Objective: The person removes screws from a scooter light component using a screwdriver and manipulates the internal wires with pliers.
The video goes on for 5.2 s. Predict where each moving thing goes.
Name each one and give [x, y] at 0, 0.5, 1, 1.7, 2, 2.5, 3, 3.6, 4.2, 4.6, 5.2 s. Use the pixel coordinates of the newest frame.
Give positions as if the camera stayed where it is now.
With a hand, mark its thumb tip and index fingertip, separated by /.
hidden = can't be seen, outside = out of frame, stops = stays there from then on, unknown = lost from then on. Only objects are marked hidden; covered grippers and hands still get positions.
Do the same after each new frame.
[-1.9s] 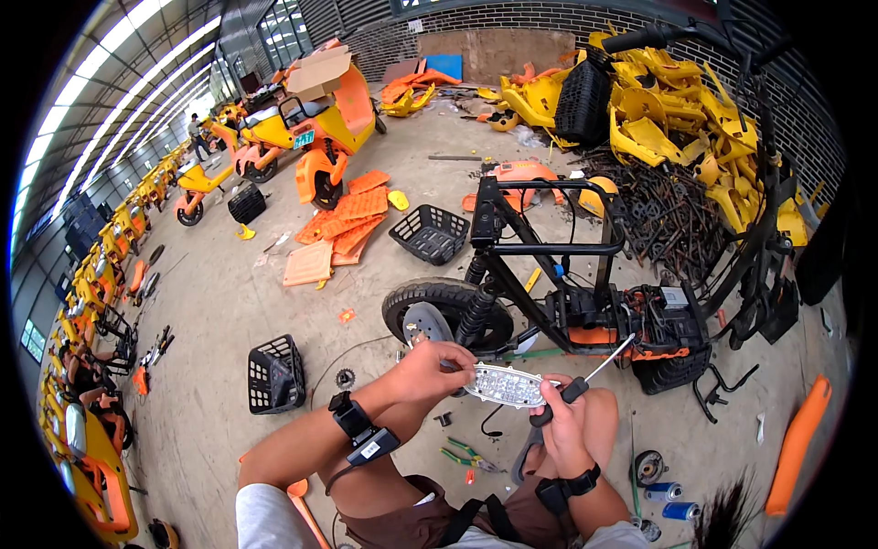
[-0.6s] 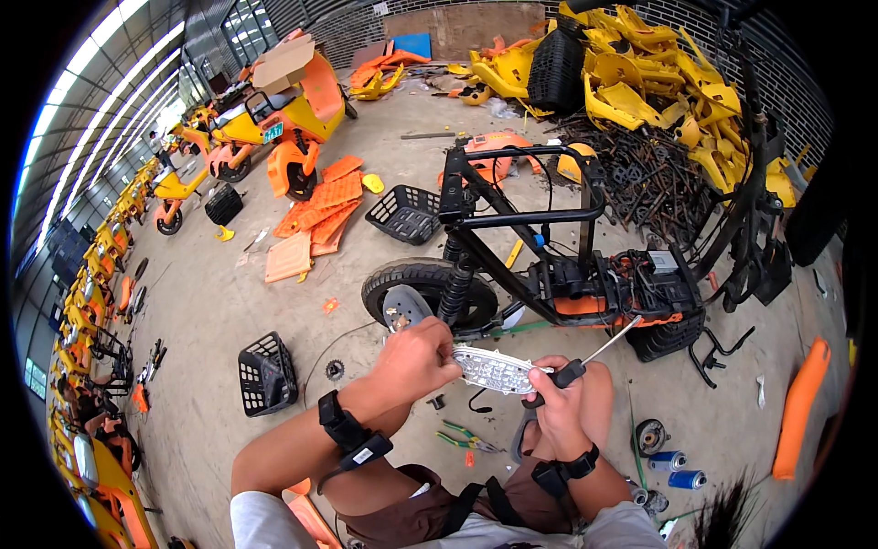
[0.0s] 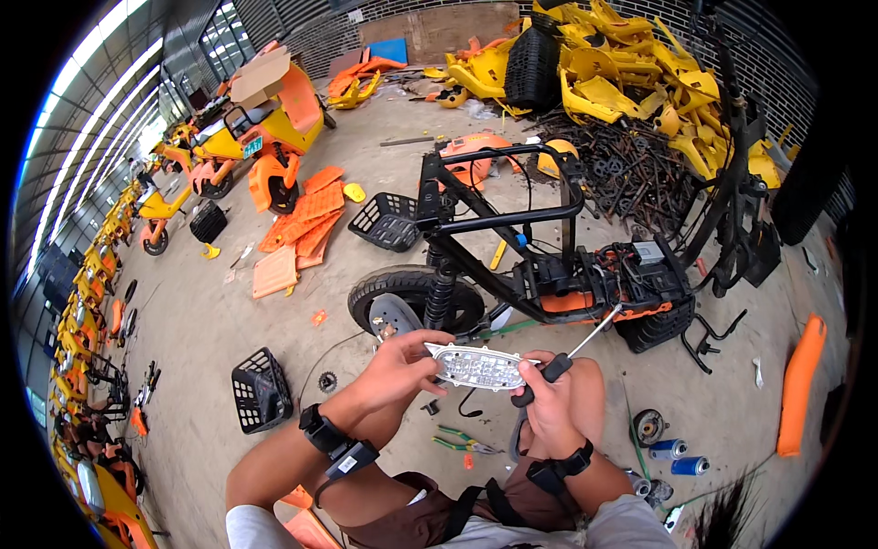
white oval scooter light with black cable: [479, 366] [473, 373] [473, 375] [476, 375] [475, 369] [476, 357] [480, 362] [478, 363] [477, 366] [466, 368] [439, 350]
screwdriver with black and red handle: [562, 361] [558, 367] [557, 366] [560, 363] [560, 360] [557, 352] [557, 353] [556, 353] [561, 355] [545, 354] [516, 369]
left hand: [439, 362]/[452, 340] [434, 367]/[445, 352] [435, 367]/[445, 353] [438, 371]/[452, 354] [422, 339]/[438, 325] [422, 319]/[431, 321] [448, 344]/[436, 358] [441, 355]/[445, 344] [407, 333]/[420, 335] [452, 394]/[462, 346] [408, 334]/[445, 321]
right hand: [523, 366]/[523, 358] [514, 372]/[519, 363] [512, 372]/[515, 365] [517, 371]/[519, 364] [521, 366]/[526, 358] [527, 354]/[525, 348] [520, 356]/[521, 351] [517, 358]/[520, 353] [528, 360]/[525, 355] [514, 361]/[507, 357] [501, 378]/[485, 365]

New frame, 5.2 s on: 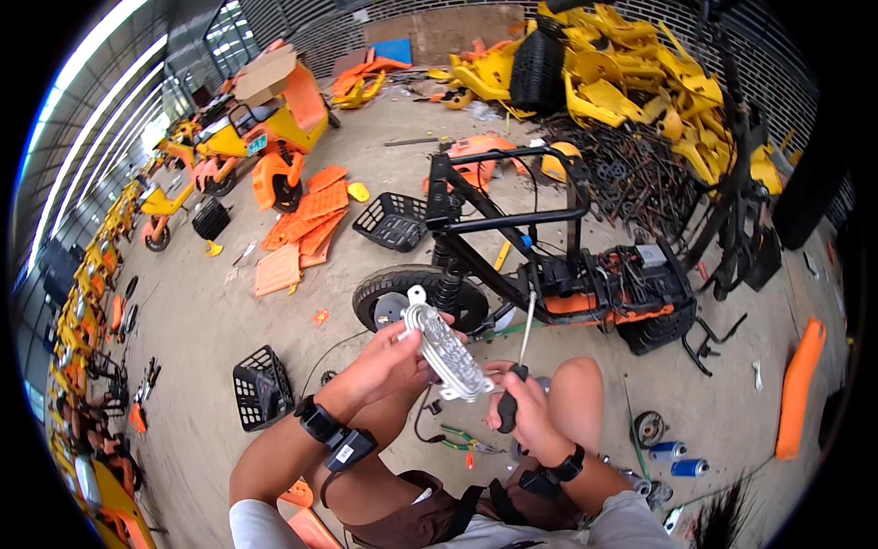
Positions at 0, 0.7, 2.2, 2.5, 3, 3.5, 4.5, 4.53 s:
white oval scooter light with black cable: [446, 349] [415, 345] [414, 324] [427, 333] [426, 328] [419, 326] [438, 352] [443, 353]
screwdriver with black and red handle: [520, 368] [479, 380] [485, 373] [498, 375] [502, 366] [496, 364] [526, 359] [530, 368]
left hand: [415, 332]/[451, 320] [388, 304]/[438, 323] [426, 336]/[428, 325] [441, 350]/[436, 326] [444, 344]/[431, 327] [439, 343]/[425, 328] [416, 310]/[441, 326] [421, 313]/[446, 329]
right hand: [505, 376]/[488, 364] [499, 398]/[493, 370] [502, 396]/[506, 372] [539, 367]/[526, 361] [547, 366]/[547, 348] [532, 371]/[539, 350] [516, 382]/[505, 353] [515, 382]/[503, 356]

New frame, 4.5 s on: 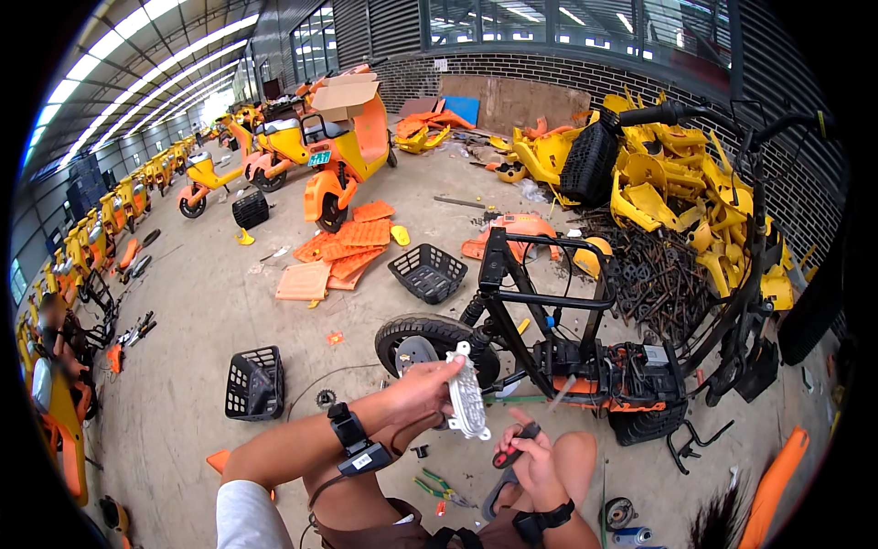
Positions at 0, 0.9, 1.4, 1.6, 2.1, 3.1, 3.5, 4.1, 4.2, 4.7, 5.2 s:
white oval scooter light with black cable: [466, 395] [494, 411] [524, 386] [541, 381] [523, 383] [497, 398] [500, 397] [510, 405] [508, 408] [502, 411] [499, 409]
screwdriver with black and red handle: [534, 427] [533, 436] [550, 425] [559, 427] [550, 432] [531, 446] [556, 446] [535, 447] [533, 449] [531, 450] [529, 456]
left hand: [459, 357]/[473, 376] [484, 435]/[500, 404] [479, 430]/[479, 437] [500, 434]/[493, 442] [504, 411]/[498, 420] [506, 408]/[484, 429] [509, 396]/[488, 422] [502, 412]/[486, 434] [499, 416]/[484, 436] [491, 425]/[479, 432] [479, 439]/[482, 428]
right hand: [519, 436]/[513, 412] [531, 422]/[517, 424] [542, 416]/[538, 416] [553, 412]/[547, 405] [529, 417]/[531, 405] [501, 439]/[511, 419] [538, 437]/[529, 427] [536, 433]/[518, 422] [535, 437]/[516, 426] [499, 445]/[516, 424] [501, 446]/[520, 429]

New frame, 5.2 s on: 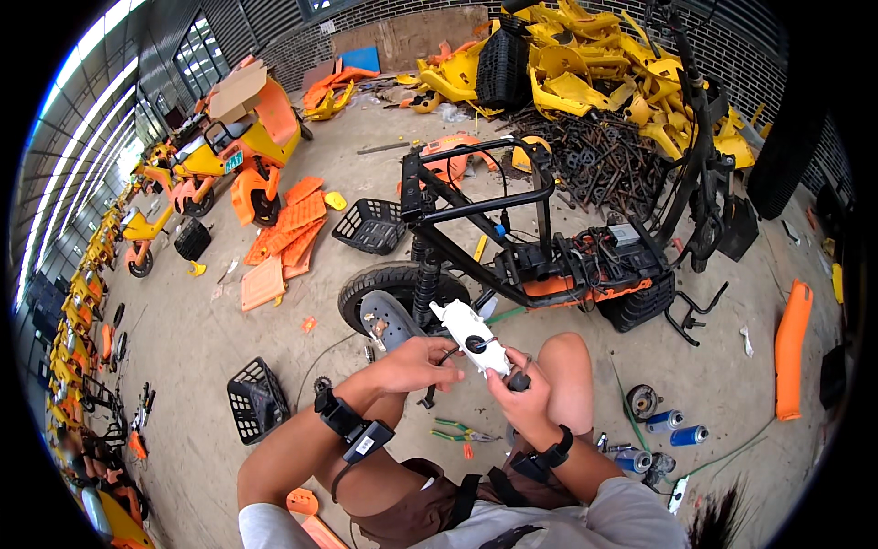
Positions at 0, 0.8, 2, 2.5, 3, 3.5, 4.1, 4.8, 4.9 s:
white oval scooter light with black cable: [472, 338] [448, 347] [455, 339] [408, 303] [449, 336] [505, 404] [440, 332] [452, 343] [440, 335]
screwdriver with black and red handle: [521, 376] [496, 408] [514, 377] [511, 409] [558, 365] [563, 346] hidden hidden hidden
left hand: [461, 375]/[462, 362] [476, 372]/[473, 347] [473, 368]/[474, 331] [406, 287]/[422, 294] [435, 310]/[468, 328] [511, 377]/[531, 391] [425, 301]/[461, 317] stops
right hand: [488, 375]/[501, 351] [481, 394]/[478, 375] [487, 383]/[493, 348] [486, 407]/[482, 397] [558, 345]/[528, 363] [565, 331]/[518, 329] [792, 472]/[840, 353] unknown

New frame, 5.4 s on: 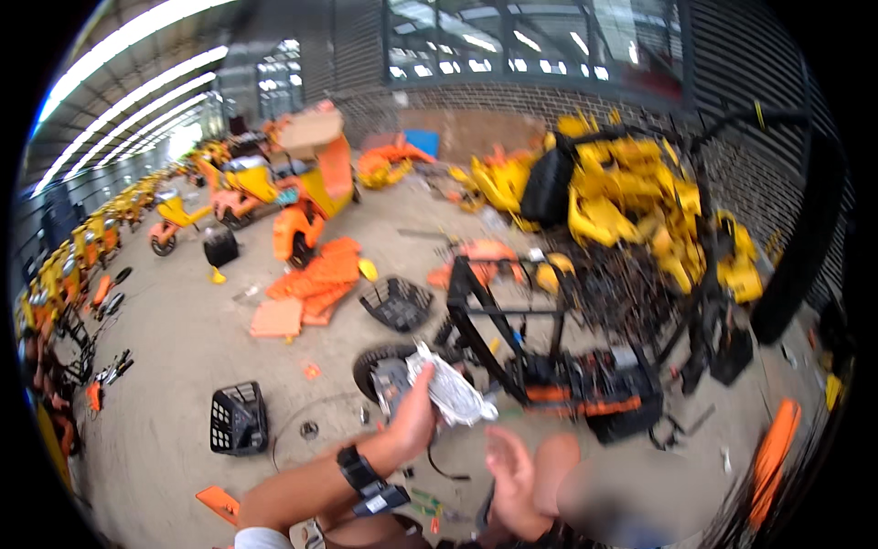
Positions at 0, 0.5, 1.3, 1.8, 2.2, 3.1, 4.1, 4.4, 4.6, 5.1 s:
white oval scooter light with black cable: [449, 387] [448, 402] [441, 413] [447, 432] [427, 353] [439, 379] [431, 394] stops
screwdriver with black and red handle: hidden hidden hidden [478, 415] [513, 403] [506, 413] [493, 418] stops
left hand: [427, 364]/[460, 368] [434, 381]/[458, 388] [432, 376]/[462, 389] [457, 401]/[475, 410] [404, 311]/[459, 331] [423, 337]/[462, 375] [429, 356]/[447, 391] [431, 358]/[446, 393] [434, 360]/[439, 395] [437, 362]/[442, 401]
right hand: [490, 458]/[495, 433] [431, 469]/[422, 461] [468, 439]/[468, 423] [500, 403]/[477, 406] [526, 416]/[502, 409] [513, 438]/[526, 417] [515, 433]/[519, 418] [517, 432]/[523, 417] [521, 429]/[528, 414] [530, 422]/[532, 411]

